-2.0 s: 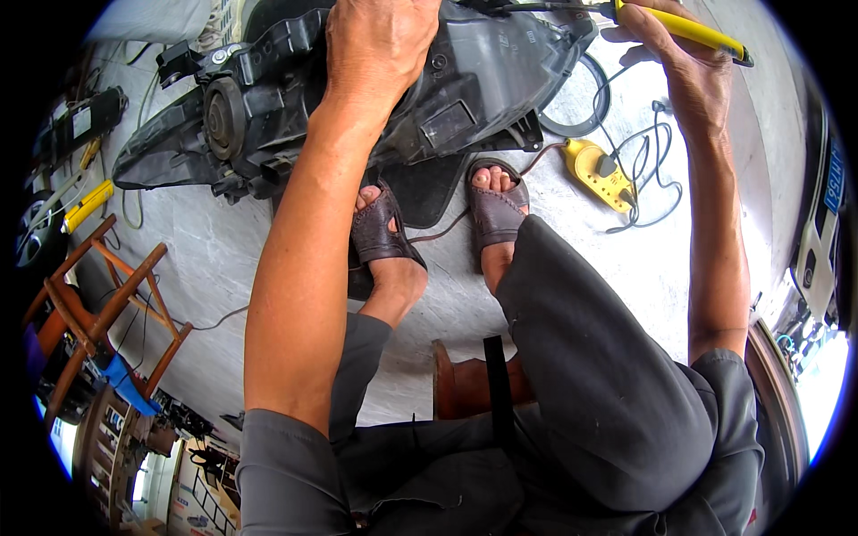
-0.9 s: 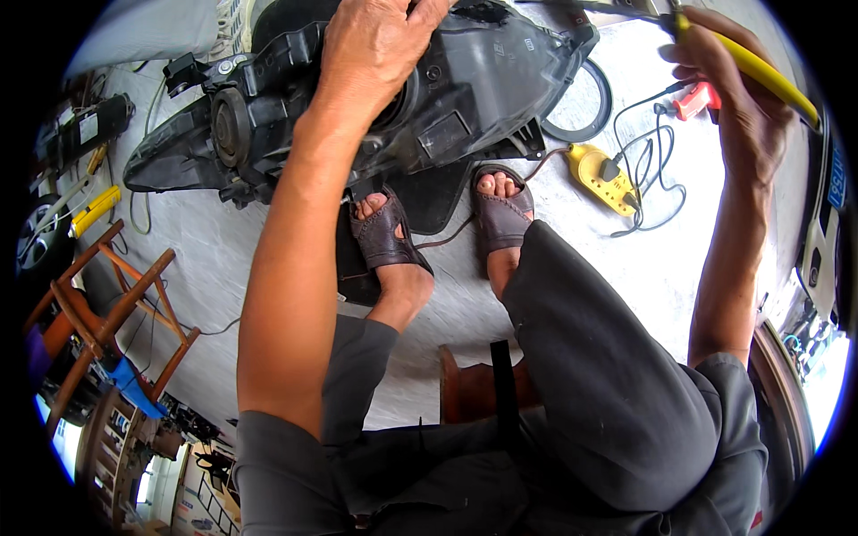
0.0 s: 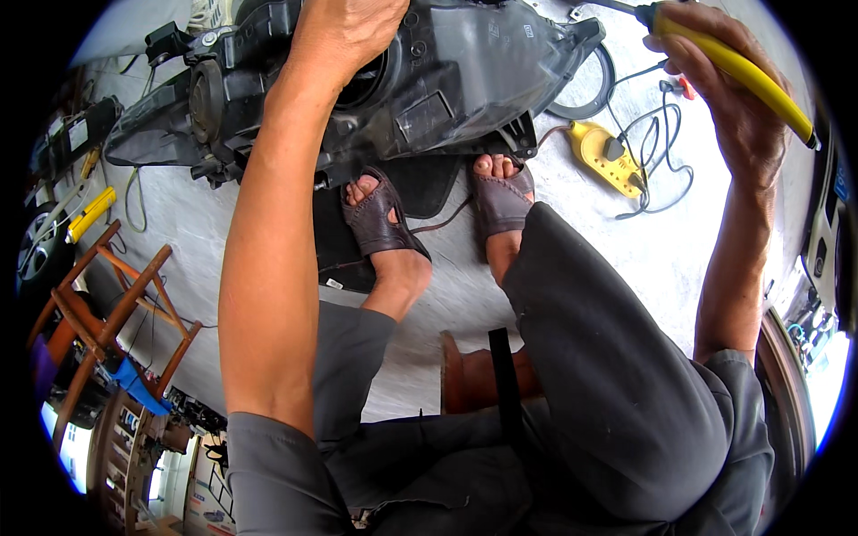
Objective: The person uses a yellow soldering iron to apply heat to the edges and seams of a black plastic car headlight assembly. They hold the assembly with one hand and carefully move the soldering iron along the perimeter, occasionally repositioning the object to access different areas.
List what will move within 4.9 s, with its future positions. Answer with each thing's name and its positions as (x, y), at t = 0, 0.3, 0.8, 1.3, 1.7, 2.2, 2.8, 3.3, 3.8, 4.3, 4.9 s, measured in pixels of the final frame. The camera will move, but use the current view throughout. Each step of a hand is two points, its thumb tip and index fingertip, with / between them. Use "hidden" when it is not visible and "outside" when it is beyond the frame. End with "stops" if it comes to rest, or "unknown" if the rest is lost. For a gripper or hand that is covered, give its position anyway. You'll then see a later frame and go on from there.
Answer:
yellow soldering iron: (697, 40) (665, 17) outside hidden hidden hidden hidden outside outside outside outside
right hand: (660, 45)/(663, 16) (636, 26)/outside outside outside outside outside outside outside outside outside outside

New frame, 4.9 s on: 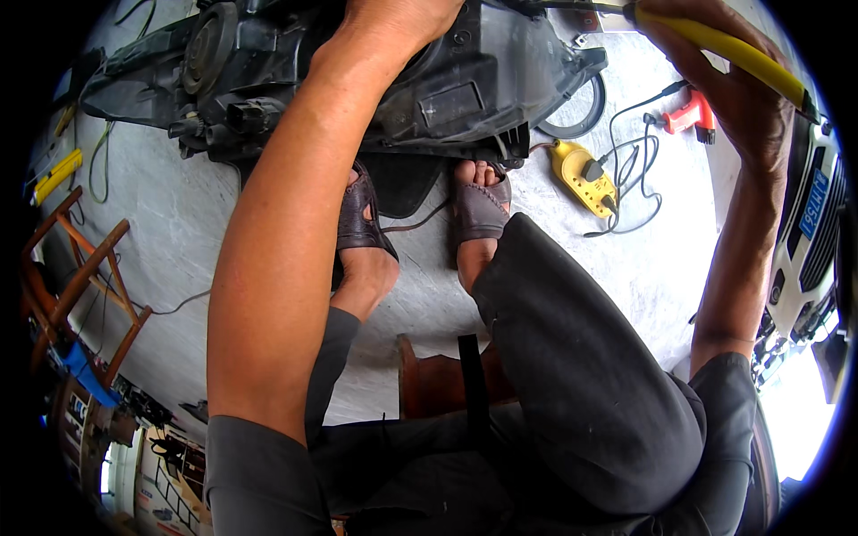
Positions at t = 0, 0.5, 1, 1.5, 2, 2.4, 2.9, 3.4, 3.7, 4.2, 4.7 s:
yellow soldering iron: (681, 27) (684, 22) (688, 40) (674, 45) (689, 47) (701, 51) (705, 68) (679, 69) (664, 82) (655, 88) (657, 84)
right hand: (643, 30)/(648, 9) (645, 26)/(648, 4) (649, 38)/(653, 17) (637, 41)/(643, 22) (669, 59)/(665, 28) (682, 67)/(680, 35) (698, 65)/(702, 46) (665, 58)/(675, 48) (642, 66)/(662, 61) (624, 77)/(641, 58) (633, 72)/(647, 54)

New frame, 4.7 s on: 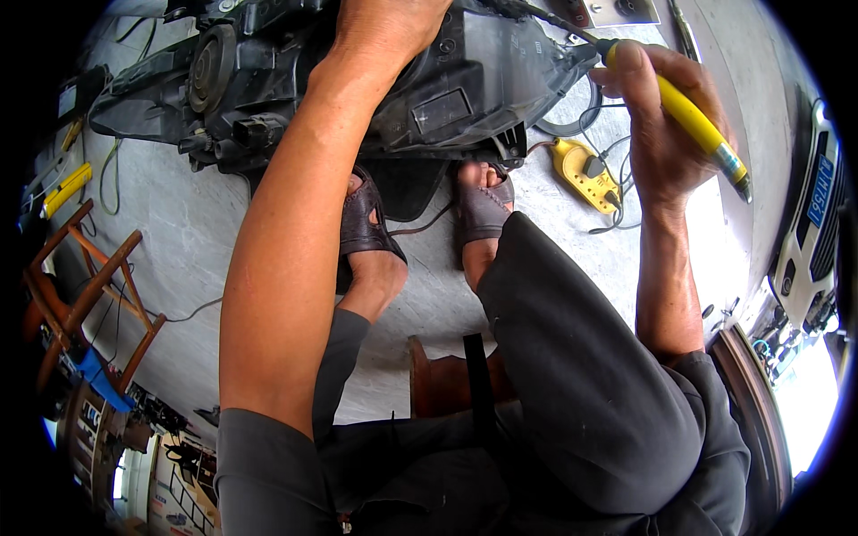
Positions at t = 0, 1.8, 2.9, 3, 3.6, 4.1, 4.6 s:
yellow soldering iron: (641, 74) (610, 100) (607, 109) (607, 109) (611, 107) (605, 104) (604, 105)
right hand: (614, 63)/(629, 45) (573, 81)/(597, 79) (570, 84)/(594, 90) (569, 84)/(595, 90) (576, 78)/(603, 85) (569, 80)/(594, 89) (569, 80)/(596, 89)

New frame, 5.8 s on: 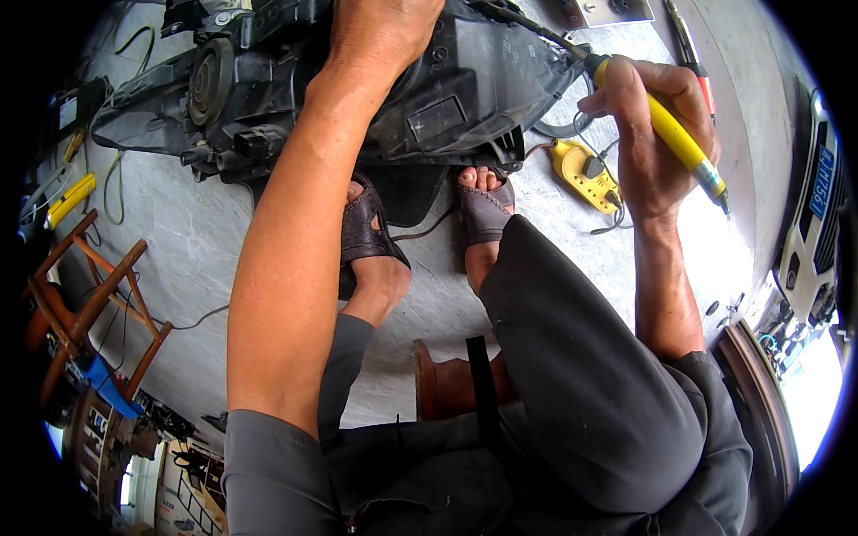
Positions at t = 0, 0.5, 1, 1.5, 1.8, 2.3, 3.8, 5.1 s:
yellow soldering iron: (635, 94) (653, 61) (672, 62) (720, 124) (718, 134) (726, 158) (697, 188) (688, 162)
black car headlight assembly: (362, 86) (363, 86) (364, 85) (370, 87) (374, 89) (377, 93) (380, 83) (331, 98)
left hand: outside outside outside (489, 11)/(475, 10) (495, 17)/(477, 12) outside outside outside/(253, 8)
right hand: (605, 77)/(616, 68) (648, 52)/(645, 51) (671, 56)/(659, 48) (739, 124)/(708, 106) (734, 132)/(704, 120) (735, 158)/(718, 139) (688, 186)/(690, 183) (547, 22)/(549, 28)

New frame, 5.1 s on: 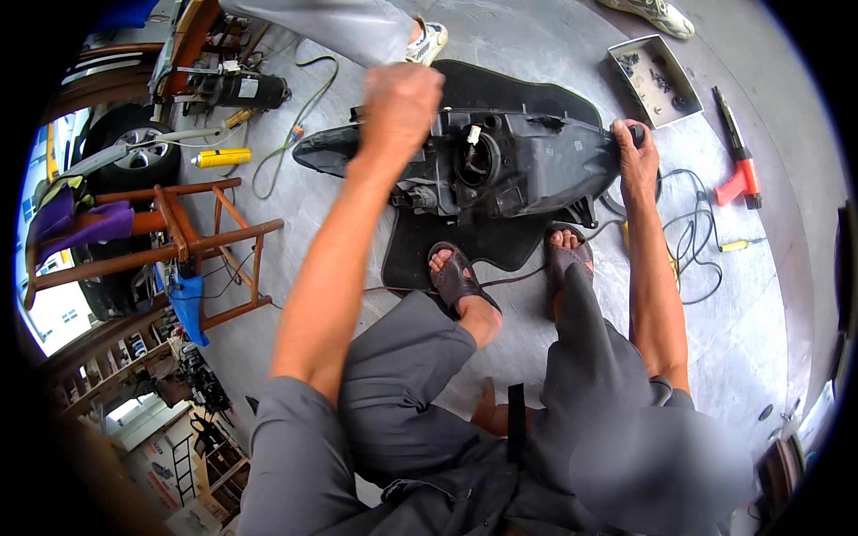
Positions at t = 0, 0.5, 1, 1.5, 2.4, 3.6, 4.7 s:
yellow soldering iron: (737, 245) (737, 245) (737, 245) (737, 245) (737, 245) (737, 245) (790, 268)
black car headlight assembly: (469, 161) (470, 172) (451, 194) (464, 205) (484, 193) (492, 190) (492, 189)
left hand: (438, 83)/(430, 88) (338, 132)/(345, 148) (342, 214)/(354, 232) (359, 250)/(371, 266) (460, 288)/(462, 296) (442, 233)/(443, 222) (540, 134)/(524, 85)
right hand: (615, 122)/(620, 127) (606, 119)/(611, 121) (586, 96)/(595, 90) (619, 110)/(623, 108) (612, 83)/(610, 63) (625, 211)/(617, 204) (782, 258)/(787, 255)

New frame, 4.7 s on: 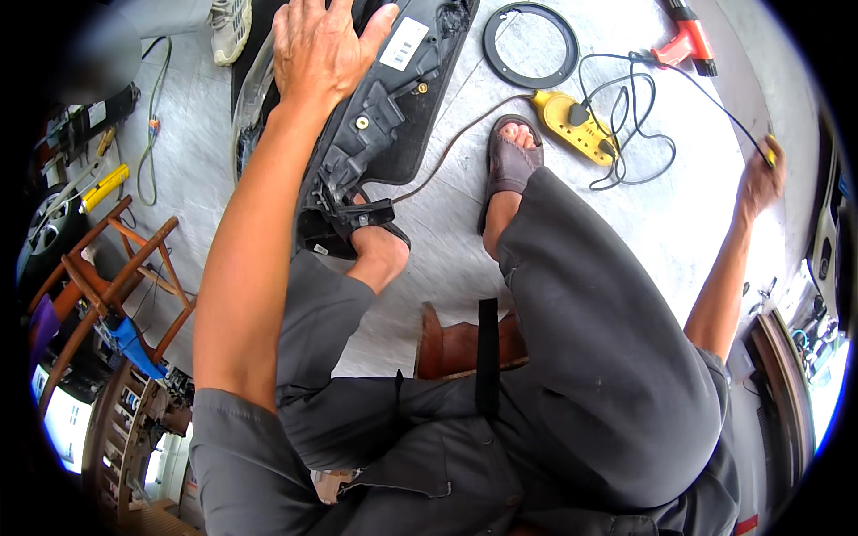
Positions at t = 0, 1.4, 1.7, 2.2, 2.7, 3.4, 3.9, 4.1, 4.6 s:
yellow soldering iron: (770, 154) (561, 104) (545, 102) (521, 97) (510, 101) (532, 95) (522, 93) (549, 92) (518, 89)
right hand: (756, 139)/(761, 137) (543, 107)/(558, 87) (536, 100)/(533, 83) (509, 102)/(501, 81) (500, 105)/(489, 84) (529, 105)/(521, 81) (523, 100)/(515, 79) (540, 98)/(538, 73) (513, 99)/(508, 73)

